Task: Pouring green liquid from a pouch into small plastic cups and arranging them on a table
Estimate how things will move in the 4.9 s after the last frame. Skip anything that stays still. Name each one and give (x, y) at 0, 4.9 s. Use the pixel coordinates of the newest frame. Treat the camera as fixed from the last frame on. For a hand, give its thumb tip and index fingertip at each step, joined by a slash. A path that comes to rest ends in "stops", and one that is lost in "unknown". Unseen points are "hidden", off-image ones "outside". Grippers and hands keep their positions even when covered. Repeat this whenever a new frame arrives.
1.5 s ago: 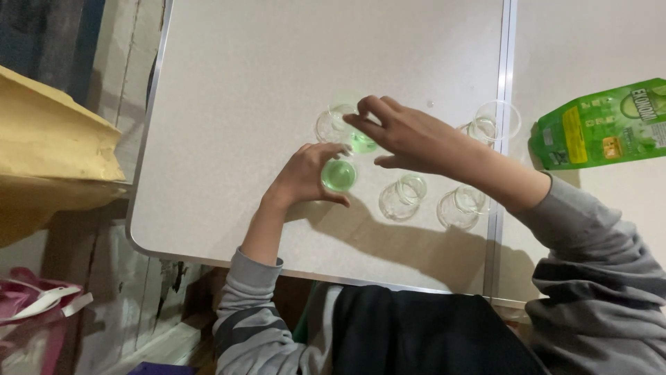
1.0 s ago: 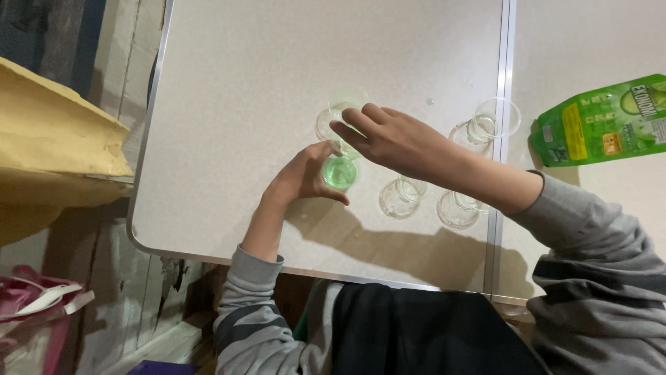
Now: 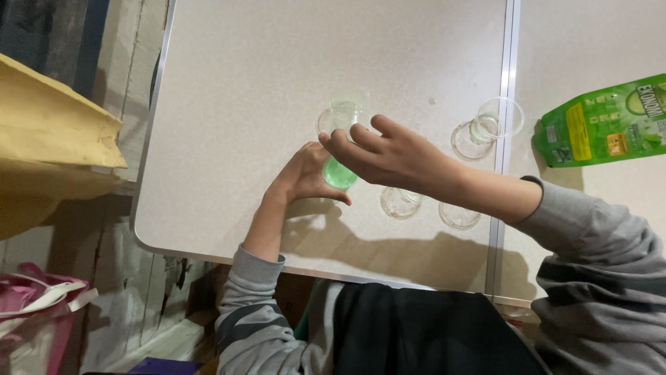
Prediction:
clear plastic cup: (352, 146) (412, 116)
left hand: (354, 205)/(348, 159) (366, 186)/(363, 153)

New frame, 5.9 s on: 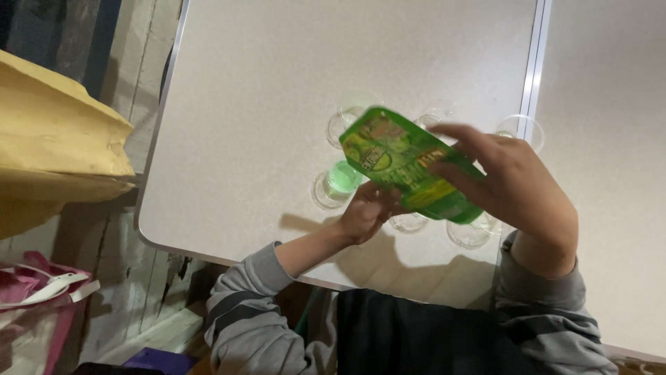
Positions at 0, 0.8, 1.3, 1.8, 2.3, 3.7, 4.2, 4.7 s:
green liquid soap pouch: (414, 167) (428, 194) (424, 193) (418, 192) (416, 188) (504, 227) stops
left hand: (399, 197)/(405, 189) (398, 194)/(403, 184) (397, 192)/(403, 183) (395, 190)/(405, 181) (384, 172)/(399, 187) (462, 232)/(472, 230) (465, 238)/(475, 234) (459, 218)/(470, 226)
right hand: (434, 169)/(432, 132) (444, 183)/(431, 172) (440, 181)/(430, 172) (442, 181)/(431, 179) (437, 180)/(428, 180) (538, 230)/(531, 215) (535, 233)/(527, 217) (531, 228)/(529, 216)

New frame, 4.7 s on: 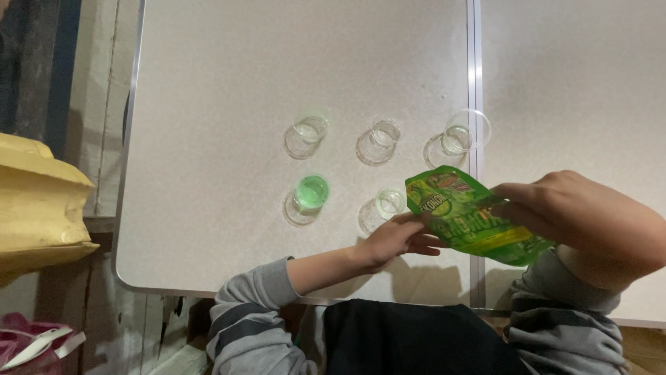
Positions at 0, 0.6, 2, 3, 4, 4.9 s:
green liquid soap pouch: (477, 217) (511, 214) (548, 170) (542, 142) (489, 122) (448, 125)
left hand: (431, 215)/(445, 221) (477, 251)/(487, 239) (516, 199)/(510, 191) (497, 150)/(499, 154) (465, 144)/(462, 136) (430, 149)/(430, 139)
right hand: (499, 217)/(496, 204) (554, 221)/(547, 214) (587, 167)/(595, 172) (568, 137)/(574, 144) (532, 107)/(526, 110) (476, 109)/(475, 107)

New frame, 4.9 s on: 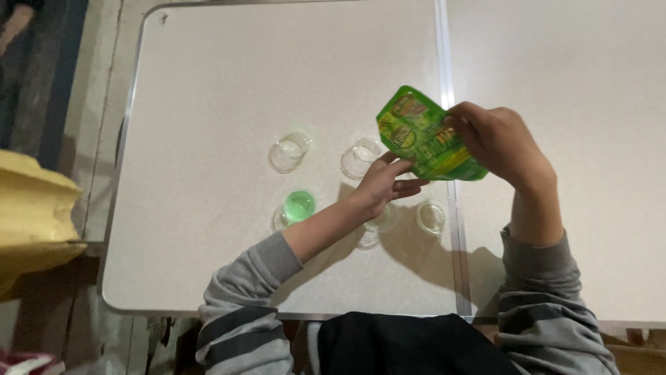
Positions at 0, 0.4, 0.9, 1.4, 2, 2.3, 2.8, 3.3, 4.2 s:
green liquid soap pouch: (429, 138) (427, 137) (415, 123) (365, 117) (358, 119) (368, 97) (576, 115) (550, 108) (534, 120)
left hand: (413, 160)/(414, 152) (414, 157)/(416, 153) (385, 137)/(397, 137) (344, 139)/(358, 137) (340, 136)/(352, 136) (321, 120)/(342, 114) (312, 157)/(289, 94) (302, 161)/(282, 115) (297, 167)/(279, 117)
right hand: (452, 122)/(451, 120) (449, 120)/(449, 119) (445, 109)/(445, 110) (381, 96)/(376, 93) (365, 96)/(363, 92) (405, 76)/(402, 78) (602, 120)/(604, 124) (566, 122)/(560, 122) (561, 119)/(580, 122)

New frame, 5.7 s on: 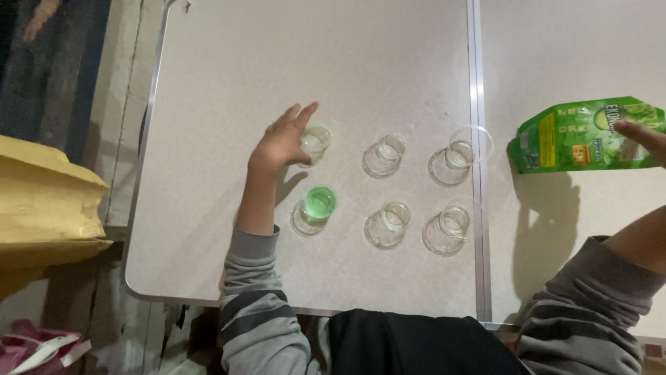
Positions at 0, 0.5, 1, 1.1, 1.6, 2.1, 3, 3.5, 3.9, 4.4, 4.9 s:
clear plastic cup with green liquid: (318, 204) (318, 204) (318, 204) (318, 204) (318, 204) (318, 204) (306, 205) (291, 164) (294, 130) (285, 120) (286, 120)
left hand: (311, 165)/(316, 105) (333, 228)/(346, 160) (319, 185)/(311, 130) (329, 170)/(313, 115) (330, 161)/(318, 111) (301, 224)/(302, 152) (316, 224)/(319, 178) (306, 184)/(300, 122) (308, 148)/(300, 92) (294, 136)/(293, 83) (289, 135)/(294, 83)

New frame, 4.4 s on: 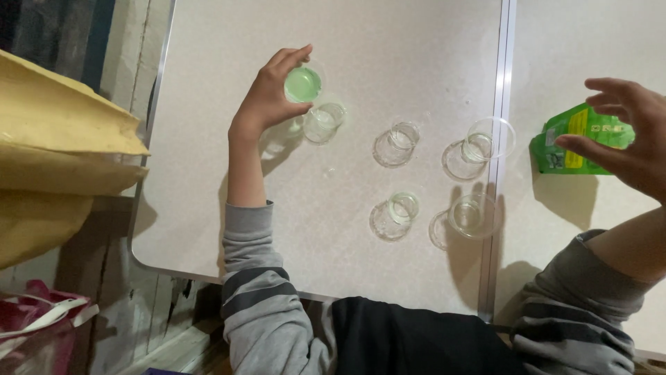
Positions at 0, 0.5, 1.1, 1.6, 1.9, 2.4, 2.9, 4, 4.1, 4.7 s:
clear plastic cup with green liquid: (303, 84) (304, 85) (308, 84) (305, 84) (304, 85) (304, 84) (307, 81) (403, 115) stops
left hand: (309, 106)/(313, 48) (304, 105)/(313, 48) (298, 104)/(313, 46) (298, 102)/(311, 45) (297, 102)/(309, 44) (295, 101)/(309, 45) (301, 102)/(312, 42) (390, 139)/(392, 70) stops
right hand: (562, 146)/(589, 82) (565, 145)/(594, 80) (541, 143)/(559, 89) (498, 166)/(500, 118) (498, 164)/(501, 117) (498, 162)/(500, 114) (497, 161)/(500, 113) (502, 156)/(506, 112) stops

